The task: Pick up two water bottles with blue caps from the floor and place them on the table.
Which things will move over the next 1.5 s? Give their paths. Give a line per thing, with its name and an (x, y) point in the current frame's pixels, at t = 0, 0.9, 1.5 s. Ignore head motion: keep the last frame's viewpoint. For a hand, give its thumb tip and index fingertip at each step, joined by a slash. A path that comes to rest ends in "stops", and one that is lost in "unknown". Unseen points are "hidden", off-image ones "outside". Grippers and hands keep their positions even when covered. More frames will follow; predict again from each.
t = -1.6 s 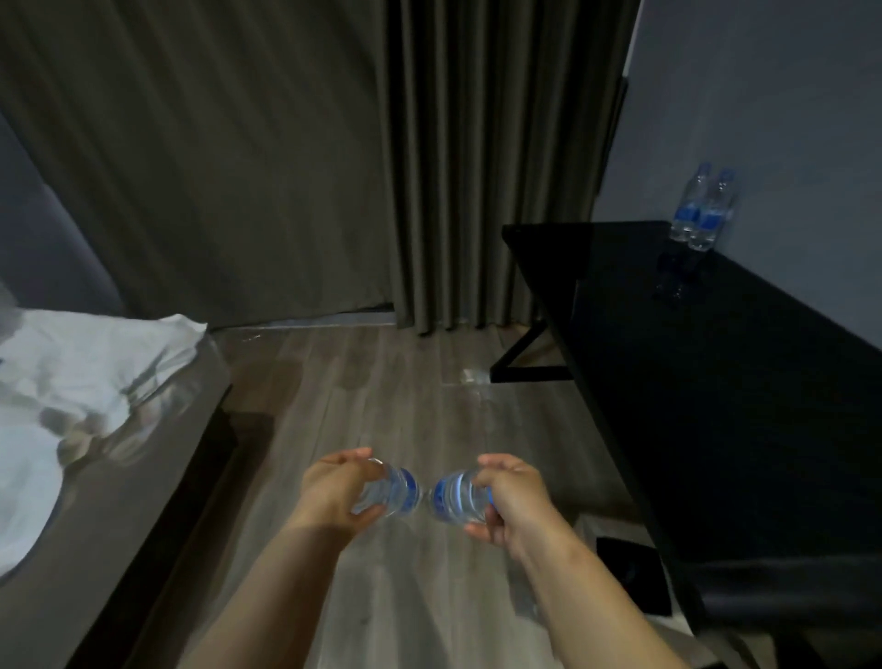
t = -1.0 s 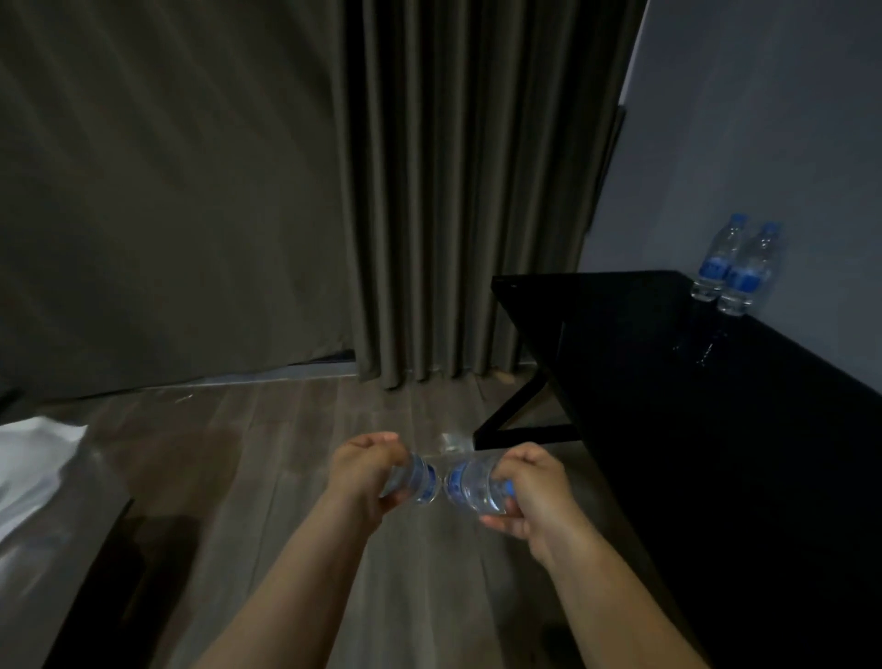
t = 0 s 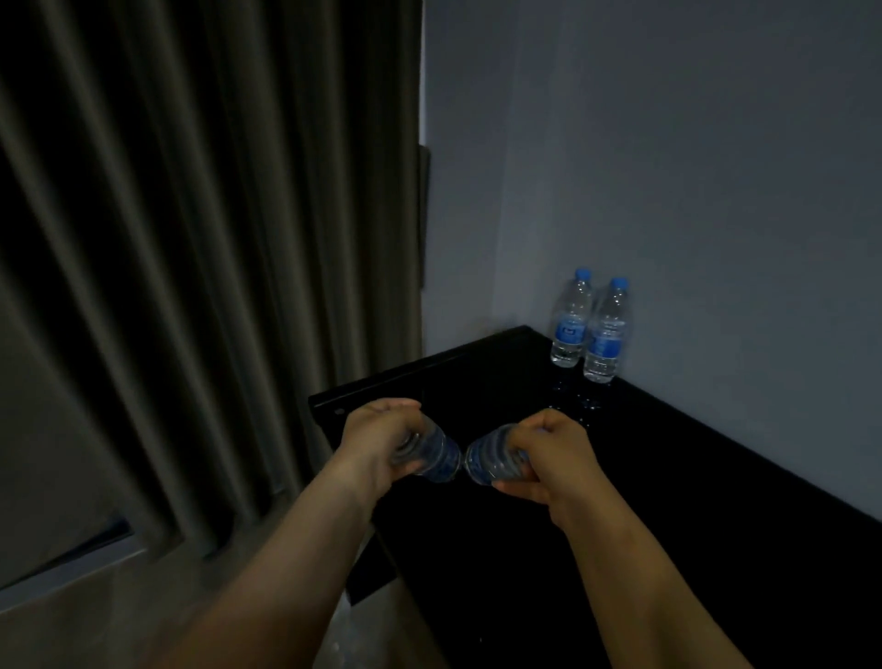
blue-capped water bottle: (431, 454) (486, 407) (538, 382)
blue-capped water bottle: (498, 457) (535, 418) (586, 404)
left hand: (426, 427)/(426, 407) (513, 359)/(498, 359) (553, 335)/(544, 326)
right hand: (501, 439)/(511, 436) (534, 374)/(547, 380) (600, 352)/(604, 351)

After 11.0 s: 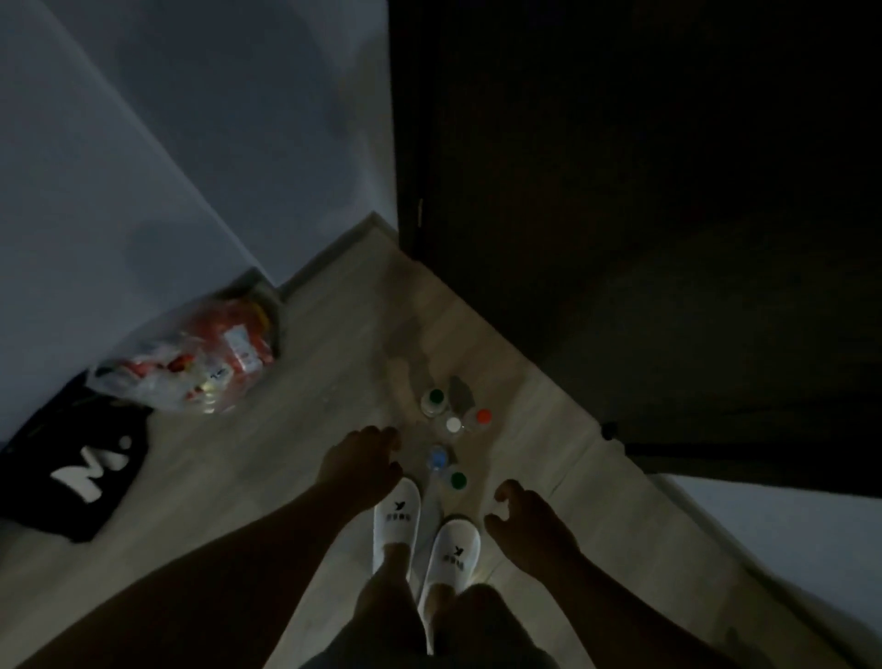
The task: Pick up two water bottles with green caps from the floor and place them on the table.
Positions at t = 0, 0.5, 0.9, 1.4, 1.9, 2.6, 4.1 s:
green-capped water bottle: (456, 479) (456, 479) (456, 479) (456, 479) (456, 475) (396, 471) (398, 446)
left hand: (400, 454)/(399, 434) (431, 447)/(423, 435) (452, 469)/(443, 464) (463, 483)/(444, 468) (462, 480)/(458, 467) (400, 475)/(396, 465) (412, 439)/(389, 431)
right hand: (482, 511)/(492, 488) (509, 462)/(508, 448) (511, 448)/(510, 443) (479, 452)/(475, 444) (465, 449)/(461, 442) (436, 411)/(431, 388) (415, 412)/(410, 395)

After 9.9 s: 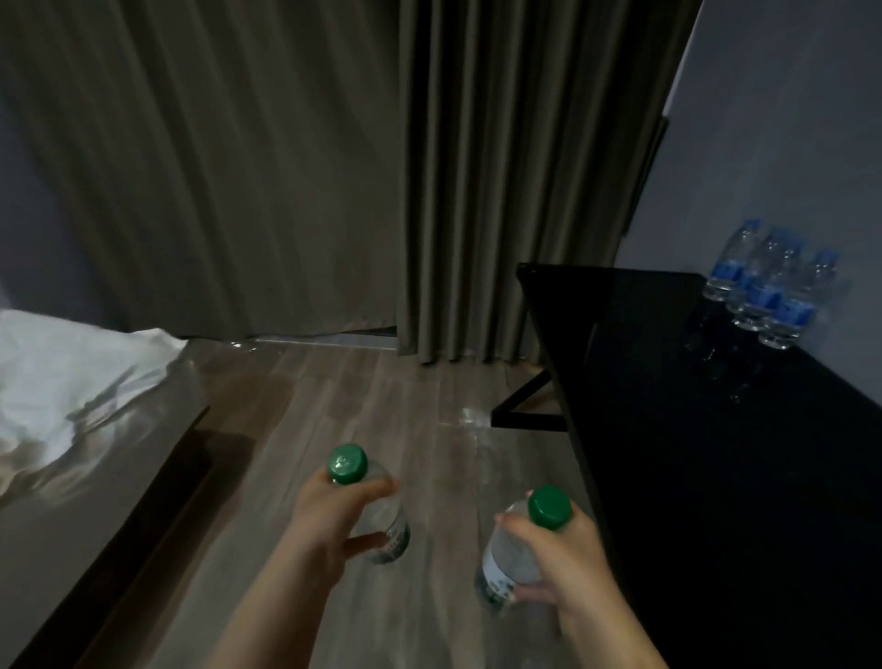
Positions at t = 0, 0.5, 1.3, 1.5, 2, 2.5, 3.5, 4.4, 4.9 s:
green-capped water bottle: (372, 508) (493, 298) (656, 296) (670, 317) (678, 349) (679, 355) (716, 322) (791, 327) (838, 329)
green-capped water bottle: (518, 555) (544, 336) (677, 316) (678, 314) (692, 325) (699, 335) (759, 356) (838, 352) (875, 348)
left hand: (401, 481)/(372, 459) (514, 305)/(505, 286) (682, 276)/(688, 264) (676, 333)/(699, 319) (665, 367)/(686, 358) (664, 374)/(667, 361) (713, 354)/(703, 333) (768, 357)/(791, 335) (812, 356)/(831, 344)
right hand: (486, 514)/(515, 503) (536, 326)/(551, 321) (680, 297)/(696, 304) (684, 300)/(698, 302) (707, 308)/(724, 315) (667, 340)/(700, 339) (713, 358)/(761, 366) (788, 355)/(843, 363) (824, 353)/(873, 360)

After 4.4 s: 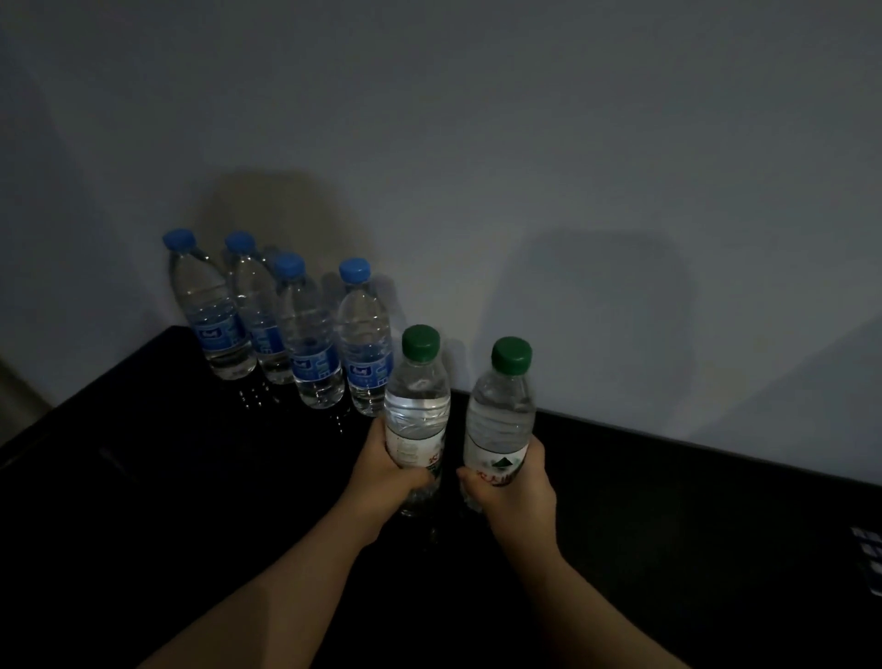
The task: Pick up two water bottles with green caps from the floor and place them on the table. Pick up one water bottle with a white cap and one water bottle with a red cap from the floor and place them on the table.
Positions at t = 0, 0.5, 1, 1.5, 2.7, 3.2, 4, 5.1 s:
green-capped water bottle: (416, 418) (443, 364) (444, 356) (444, 357) (444, 357) (444, 357) hidden hidden
green-capped water bottle: (499, 425) (499, 371) (501, 362) (498, 375) (498, 375) (498, 375) hidden hidden
left hand: (429, 480)/(414, 415) (456, 423)/(439, 373) (461, 424)/(436, 366) (433, 431)/(419, 383) outside/(798, 602) unknown
right hand: (459, 473)/(504, 425) (468, 416)/(501, 381) (469, 419)/(502, 380) (480, 432)/(520, 403) unknown

